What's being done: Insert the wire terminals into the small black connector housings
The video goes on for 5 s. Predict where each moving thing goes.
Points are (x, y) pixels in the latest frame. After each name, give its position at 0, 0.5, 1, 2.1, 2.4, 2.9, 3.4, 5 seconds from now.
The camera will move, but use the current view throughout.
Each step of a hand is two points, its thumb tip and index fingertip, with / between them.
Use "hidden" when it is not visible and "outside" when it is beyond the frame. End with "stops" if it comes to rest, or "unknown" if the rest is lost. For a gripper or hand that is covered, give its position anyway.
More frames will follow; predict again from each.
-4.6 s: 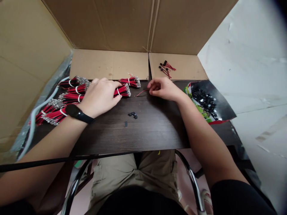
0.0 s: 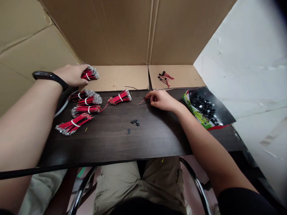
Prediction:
bunch of red and black wire bundles: (83, 79) (90, 71) stops
bunch of red and black wire bundles: (86, 98) (87, 98) (86, 93) (86, 84) stops
bunch of red and black wire bundles: (80, 118) (80, 118) (80, 118) (86, 125) (80, 123) (73, 65) (82, 69) (77, 76)
right hand: (154, 103)/(146, 100) (155, 102)/(146, 100) (154, 102)/(146, 100) (154, 102)/(146, 100) (154, 102)/(146, 100) (154, 102)/(146, 100) (154, 101)/(148, 100) (153, 98)/(151, 94)

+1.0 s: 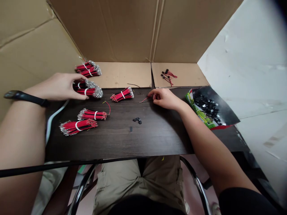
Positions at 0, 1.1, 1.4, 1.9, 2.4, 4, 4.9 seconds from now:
bunch of red and black wire bundles: (87, 89) (87, 80) stops
bunch of red and black wire bundles: (85, 121) (89, 121) (81, 120) (75, 60) (84, 65) (78, 71) (78, 71)
short red wire: (109, 107) (109, 107) (109, 107) (109, 107) (109, 107) hidden (80, 117)
short black wire: (144, 102) (145, 101) (145, 101) (146, 102) (146, 100) (147, 100) (151, 102)
left hand: (88, 94)/(86, 83) (92, 128)/(98, 108) (90, 121)/(85, 112) (88, 68)/(80, 55) (97, 64)/(92, 61) unknown
right hand: (156, 100)/(148, 98) (157, 100)/(148, 98) (156, 101)/(148, 98) (156, 100)/(148, 98) (156, 99)/(150, 98) (155, 96)/(154, 92) (155, 94)/(155, 89)

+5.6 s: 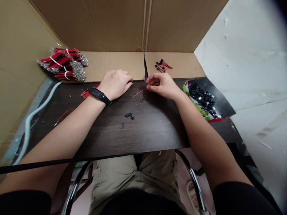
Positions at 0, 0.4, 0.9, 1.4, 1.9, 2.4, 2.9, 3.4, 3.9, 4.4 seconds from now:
short red wire: (139, 93) (139, 93) (139, 93) (139, 93) (138, 94) (143, 93) (143, 93) (142, 95) (129, 99) (127, 101)
short black wire: (143, 97) (140, 94) (141, 97) (144, 99) (142, 95) (149, 85) (154, 80) (154, 83) (147, 94) (142, 100)
short black wire: (132, 81) (136, 82) (137, 85) (139, 96) (135, 102) hidden hidden hidden hidden hidden
left hand: (131, 82)/(130, 83) (132, 81)/(130, 83) (130, 87)/(130, 84) (136, 89)/(133, 87) (139, 93)/(136, 86) (130, 81)/(129, 79) (142, 92)/(140, 93) (138, 93)/(137, 93) (135, 96)/(136, 93) (132, 93)/(133, 89)
right hand: (147, 88)/(147, 84) (147, 90)/(146, 85) (147, 90)/(145, 83) (143, 90)/(143, 84) (140, 92)/(140, 80) (149, 82)/(151, 78) (150, 79)/(151, 75) (148, 80)/(149, 78) (139, 90)/(140, 88) (136, 97)/(137, 92)

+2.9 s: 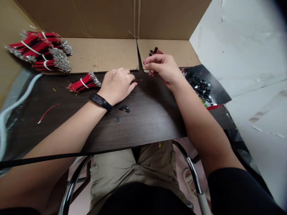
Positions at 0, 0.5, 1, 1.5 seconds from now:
short red wire: (139, 81) (136, 83) (121, 86) (119, 89)
short black wire: (148, 69) (148, 72) (141, 85) (137, 90)
left hand: (136, 83)/(134, 85) (132, 83)/(131, 84) (129, 87)/(129, 83) (125, 83)/(126, 78)
right hand: (144, 68)/(145, 63) (142, 69)/(143, 66) (133, 80)/(134, 77) (129, 87)/(130, 81)

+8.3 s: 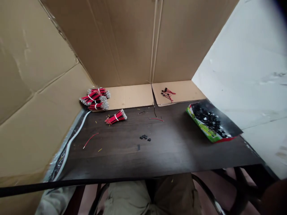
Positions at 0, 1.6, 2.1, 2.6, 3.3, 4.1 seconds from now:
short red wire: (157, 119) (157, 119) (157, 119) (157, 119) (155, 118) (162, 107)

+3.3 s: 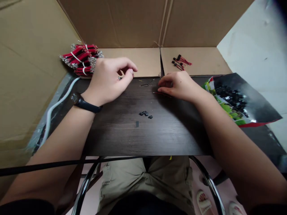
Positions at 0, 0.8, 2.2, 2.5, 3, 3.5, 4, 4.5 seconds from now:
single bundle of red and black wires: (113, 86) (116, 86) (106, 86) stops
short red wire: (159, 92) (170, 78) (155, 91) (154, 93) (153, 93) (150, 92) stops
short black wire: (160, 85) (160, 85) (155, 88) (154, 91) (152, 92) (150, 92) (150, 92) hidden
small black connector housing: hidden hidden hidden hidden (140, 95) (144, 91) stops
left hand: (144, 81)/(147, 79) (115, 80)/(117, 81) (139, 97)/(142, 97) (138, 98)/(141, 98) (140, 98)/(143, 95) (145, 93)/(145, 94) (145, 92)/(146, 94) (146, 93)/(147, 92)
right hand: (160, 91)/(158, 89) (172, 81)/(166, 80) (156, 92)/(154, 91) (155, 94)/(154, 94) (154, 94)/(155, 96) (149, 94)/(151, 95) (148, 94)/(150, 96) (148, 94)/(149, 96)

